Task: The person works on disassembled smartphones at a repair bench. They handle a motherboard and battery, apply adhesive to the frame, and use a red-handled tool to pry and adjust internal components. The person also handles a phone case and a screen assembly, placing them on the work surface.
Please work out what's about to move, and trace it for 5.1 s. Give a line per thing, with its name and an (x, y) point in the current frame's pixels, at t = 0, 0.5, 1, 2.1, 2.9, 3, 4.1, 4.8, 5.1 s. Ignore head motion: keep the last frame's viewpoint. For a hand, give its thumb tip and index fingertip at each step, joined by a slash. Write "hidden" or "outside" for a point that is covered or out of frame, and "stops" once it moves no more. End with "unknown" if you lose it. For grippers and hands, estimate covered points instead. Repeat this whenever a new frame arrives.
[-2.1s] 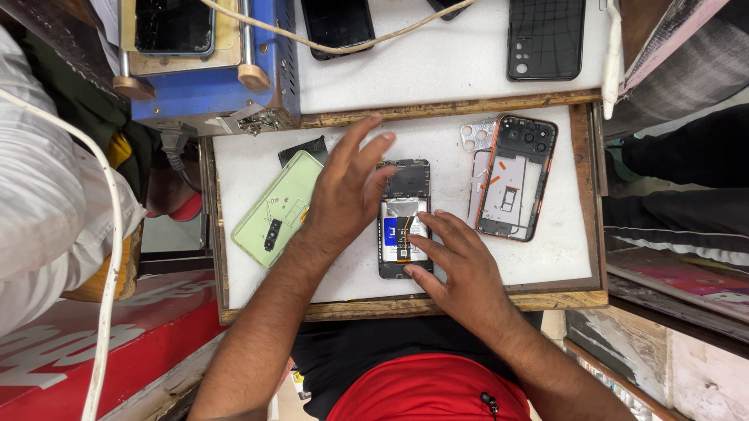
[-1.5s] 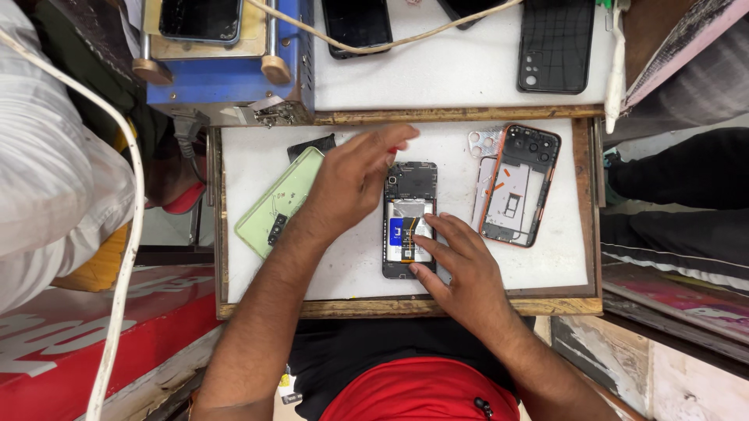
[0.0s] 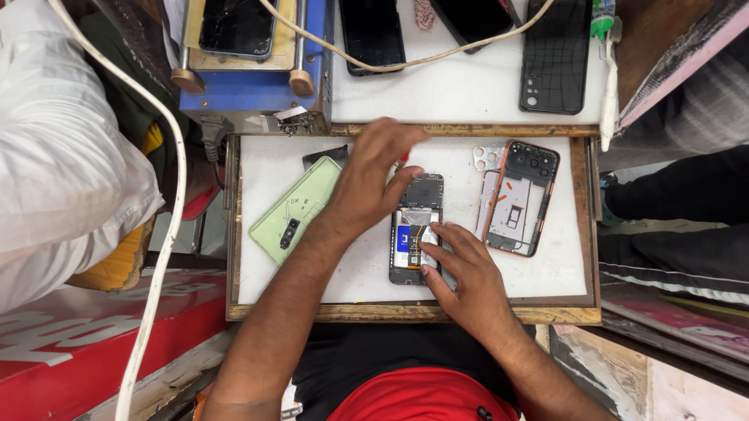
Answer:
opened phone with blue-labelled battery: (415, 228) (415, 228) (415, 228) (420, 237) (408, 256) (422, 246) (410, 241) (416, 259) (414, 260)
red-handled screwdriver: (403, 159) (402, 166) (399, 159) (407, 172) (374, 272) (286, 206) (260, 200) (415, 189) (413, 191)
left hand: (410, 163)/(423, 132) (411, 170)/(422, 140) (404, 162)/(412, 133) (431, 200)/(418, 185) (392, 262)/(377, 229) (305, 226)/(298, 192) (280, 199)/(226, 170) (432, 201)/(396, 149) (431, 203)/(397, 152)
right hand: (424, 271)/(424, 244) (424, 269)/(423, 244) (423, 269)/(422, 245) (436, 269)/(453, 222) (432, 260)/(428, 241) (457, 238)/(459, 221) (445, 217)/(441, 220) (439, 222)/(437, 221) (437, 223)/(436, 219)

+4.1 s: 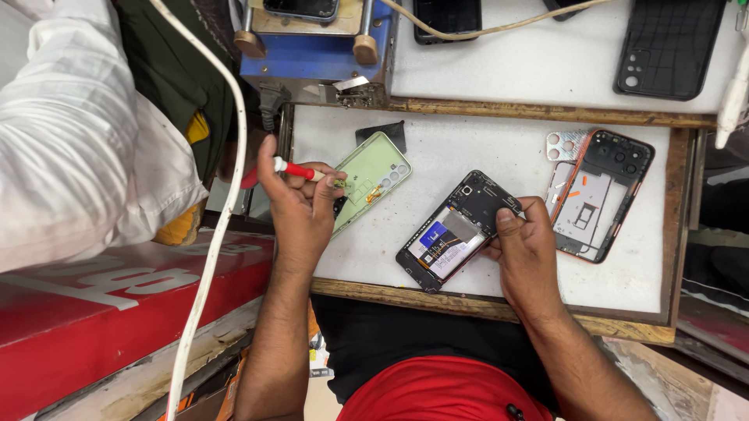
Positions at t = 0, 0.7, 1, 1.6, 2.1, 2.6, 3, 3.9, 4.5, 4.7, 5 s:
opened phone with blue-labelled battery: (459, 230) (465, 249) (463, 251) (466, 254) (461, 187) (462, 188) (459, 183) (463, 181) (430, 283) stops
red-handled screwdriver: (307, 173) (467, 177) (464, 178) (465, 181) (496, 212) (492, 212) (501, 223) hidden hidden hidden hidden
left hand: (327, 174)/(275, 139) (494, 191)/(460, 130) (492, 193)/(460, 133) (492, 194)/(462, 137) (515, 215)/(516, 190) (519, 218)/(523, 202) (517, 225)/(548, 221) (528, 232)/(570, 207) (521, 221)/(568, 193) (525, 214)/(559, 192) (519, 213)/(555, 195)
right hand: (504, 209)/(498, 211) (495, 214)/(492, 211) (493, 214)/(491, 210) (494, 214)/(491, 209) (497, 214)/(490, 210) (494, 215)/(489, 214) (491, 215)/(490, 213) (493, 225)/(487, 207) (492, 223)/(490, 196) (487, 220)/(488, 208) (490, 229)/(488, 200)

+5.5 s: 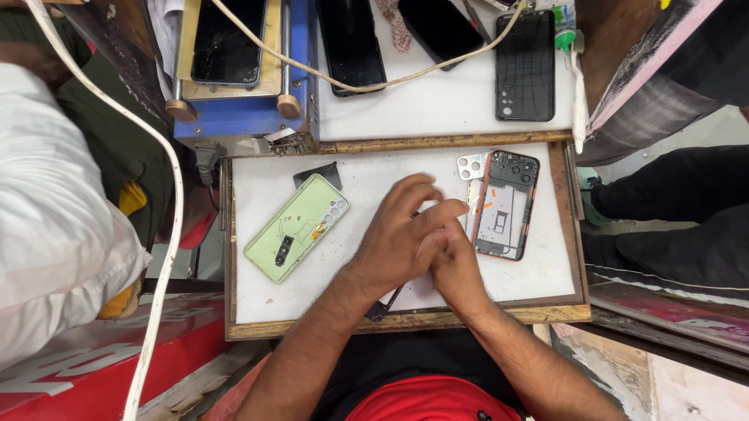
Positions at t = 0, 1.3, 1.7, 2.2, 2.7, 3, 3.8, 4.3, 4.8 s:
opened phone with blue-labelled battery: (384, 304) (309, 208) (298, 211) (269, 199) (259, 221) stops
red-handled screwdriver: hidden (290, 225) (281, 230) (260, 193) (356, 223) (356, 223) (561, 57) (519, 43) (519, 43)
dark phone with silver interior: (228, 40) (228, 40) (228, 40) (228, 40) (228, 40) outside (191, 111) (356, 293) (422, 227)
left hand: (444, 230)/(462, 209) (307, 253)/(284, 199) (300, 250)/(265, 200) (266, 219)/(250, 187) (264, 72)/(217, 38) (262, 66)/(217, 39) (193, 170)/(168, 142) (378, 274)/(362, 243) (268, 156)/(251, 134)
right hand: (427, 242)/(423, 232) (416, 241)/(415, 213) (392, 263)/(385, 250) (429, 289)/(423, 268) (442, 285)/(437, 267) (409, 271)/(388, 251) (548, 69)/(556, 43) (403, 272)/(369, 186) (469, 200)/(410, 173)

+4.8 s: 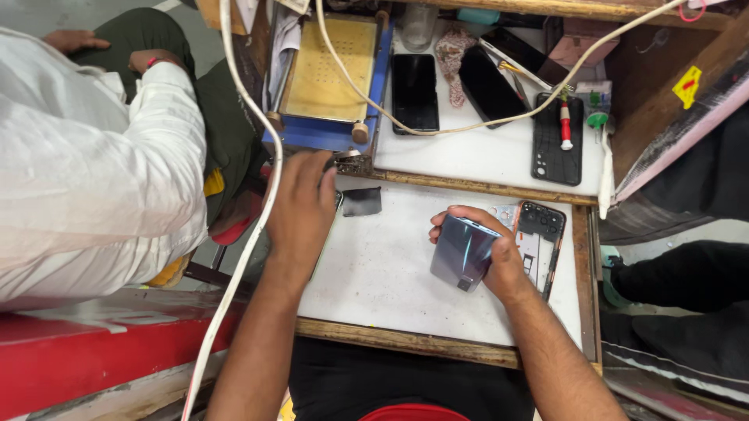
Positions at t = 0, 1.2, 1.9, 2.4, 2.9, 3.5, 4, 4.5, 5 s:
dark phone with silver interior: (463, 250) (474, 241) (461, 250) (464, 252) (468, 250) (475, 273) (441, 282) (439, 263) (439, 263)
left hand: (336, 176)/(329, 156) (446, 223)/(458, 208) (444, 235)/(448, 225) (357, 193)/(344, 183) (443, 297)/(440, 284) (364, 266)/(384, 253) (395, 315)/(397, 267) (382, 319)/(397, 267) (388, 315)/(399, 278)
right hand: (502, 241)/(451, 212) (520, 222)/(469, 215) (511, 233)/(476, 226) (508, 243)/(489, 231) (504, 235)/(493, 231) (510, 314)/(528, 297) (445, 353)/(449, 303) (432, 329)/(448, 298) (461, 311)/(470, 280)

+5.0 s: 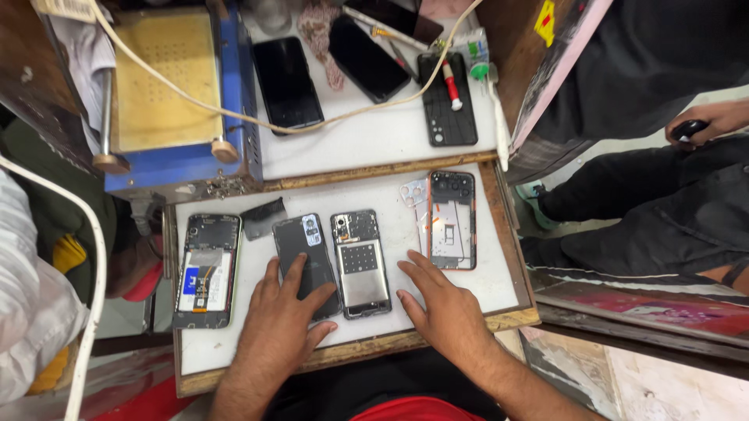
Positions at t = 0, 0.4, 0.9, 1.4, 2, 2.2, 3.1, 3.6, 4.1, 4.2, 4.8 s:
red-handled screwdriver: (451, 83) (451, 83) (449, 58) (408, 251) (289, 269) (290, 253) (329, 235) hidden hidden hidden hidden
left hand: (330, 325)/(332, 283) (332, 321)/(318, 281) (319, 313)/(315, 290) (359, 313)/(352, 280) (300, 277)/(292, 267) (298, 265)/(289, 254) (342, 236)/(323, 210) (355, 237)/(349, 215) (355, 231)/(338, 216) (346, 242)/(347, 219) (350, 238)/(348, 216)
right hand: (401, 297)/(403, 263) (446, 211)/(447, 195) (449, 85)/(450, 70) (436, 251)/(435, 243) (372, 329)/(364, 304) (370, 328)/(362, 301) (350, 346)/(342, 322) (368, 316)/(357, 302) (375, 260)/(365, 240) stops

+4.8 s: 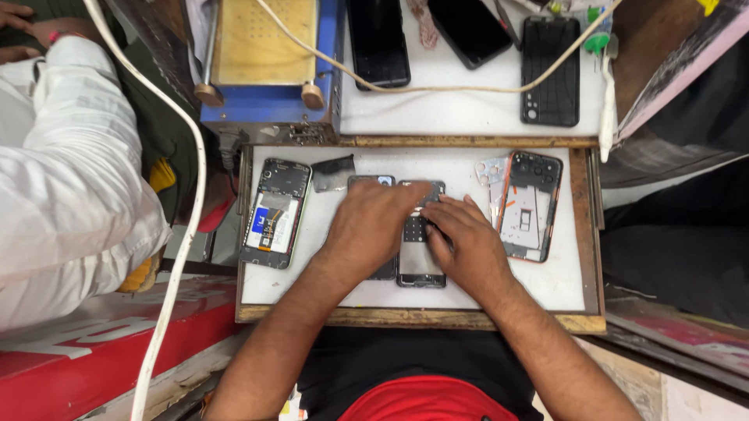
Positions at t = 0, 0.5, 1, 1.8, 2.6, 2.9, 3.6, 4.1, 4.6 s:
red-handled screwdriver: hidden hidden (350, 205) (349, 208) (402, 199) (402, 202) hidden hidden (417, 203)
left hand: (412, 206)/(416, 183) (410, 205)/(413, 180) (363, 205)/(343, 177) (364, 209)/(342, 183) (416, 206)/(403, 172) (417, 207)/(404, 177) (425, 211)/(442, 187) (431, 205)/(431, 175) (428, 206)/(424, 173)
right hand: (430, 231)/(425, 212) (429, 228)/(424, 209) (422, 218)/(414, 207) (413, 215)/(411, 201) (439, 213)/(435, 198) (434, 220)/(430, 203) stops

